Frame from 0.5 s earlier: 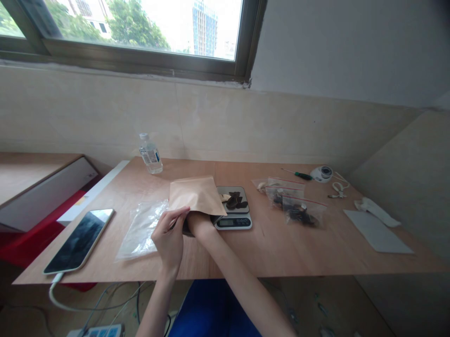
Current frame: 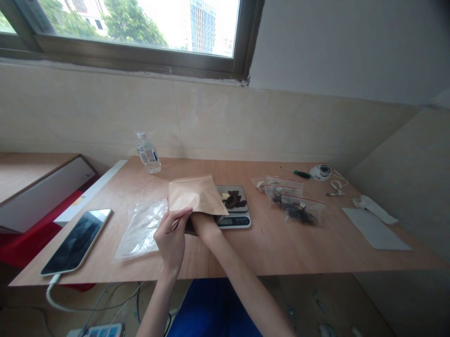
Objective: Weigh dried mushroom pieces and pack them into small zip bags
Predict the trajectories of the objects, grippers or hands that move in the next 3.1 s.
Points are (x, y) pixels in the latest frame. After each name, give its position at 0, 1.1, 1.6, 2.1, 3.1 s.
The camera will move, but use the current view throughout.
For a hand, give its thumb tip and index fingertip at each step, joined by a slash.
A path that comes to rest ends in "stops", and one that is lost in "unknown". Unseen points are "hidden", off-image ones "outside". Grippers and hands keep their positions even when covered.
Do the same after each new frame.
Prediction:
left hand: (187, 215)/(189, 210) (178, 201)/(178, 198) (185, 207)/(186, 205) (191, 214)/(191, 211) (187, 213)/(188, 209)
right hand: (187, 208)/(183, 198) (225, 199)/(225, 200) (192, 220)/(188, 219) unknown

